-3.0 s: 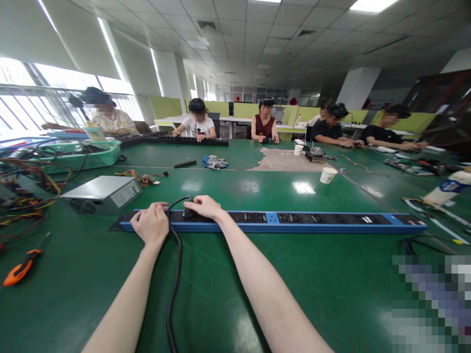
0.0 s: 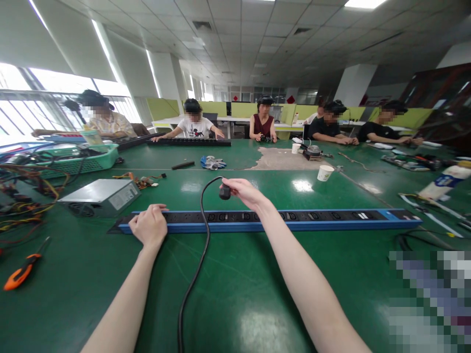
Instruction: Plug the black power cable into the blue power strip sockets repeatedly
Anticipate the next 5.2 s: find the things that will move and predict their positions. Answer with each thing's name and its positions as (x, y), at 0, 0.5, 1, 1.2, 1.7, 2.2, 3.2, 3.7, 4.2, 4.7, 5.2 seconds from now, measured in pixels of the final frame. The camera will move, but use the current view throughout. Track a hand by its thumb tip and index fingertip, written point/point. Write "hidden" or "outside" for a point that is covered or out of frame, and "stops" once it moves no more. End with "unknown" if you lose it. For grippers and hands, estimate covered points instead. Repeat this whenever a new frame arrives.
black power cable with plug: (206, 247) (214, 253) (200, 255) (202, 258) (230, 263) (237, 269) (228, 271) (232, 269) (276, 274) (269, 277) (268, 279)
left hand: (156, 209)/(165, 209) (171, 201)/(174, 199) (228, 203)/(221, 213) (234, 209)/(228, 215) (248, 224)/(247, 229) (212, 209)/(214, 209) stops
right hand: (220, 181)/(219, 189) (236, 199)/(238, 208) (237, 200)/(240, 206) (235, 200)/(240, 211) (237, 204)/(238, 201) (236, 213)/(238, 208) (233, 214)/(234, 211) (235, 212)/(237, 210) (277, 206)/(279, 204) (271, 213)/(271, 211) (270, 214)/(269, 213)

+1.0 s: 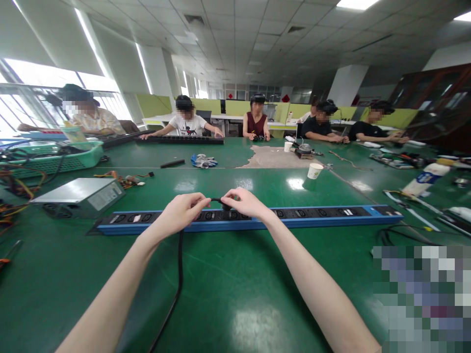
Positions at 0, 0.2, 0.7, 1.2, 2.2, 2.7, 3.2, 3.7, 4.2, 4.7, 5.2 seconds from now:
black power cable with plug: (180, 255) (182, 258) (211, 262) (220, 268) (212, 270) (215, 269) (259, 271) (252, 275) (252, 277) (279, 265) (295, 275)
left hand: (211, 201)/(205, 212) (217, 207)/(212, 214) (229, 223)/(229, 227) (198, 208)/(201, 207) stops
right hand: (221, 197)/(225, 205) (219, 198)/(226, 209) (223, 202)/(224, 199) (222, 211)/(224, 206) (218, 212)/(220, 210) (220, 210)/(223, 208) (263, 204)/(265, 202) (257, 211)/(257, 209) (256, 212)/(255, 211) (283, 186)/(288, 187) (293, 210)/(296, 209)

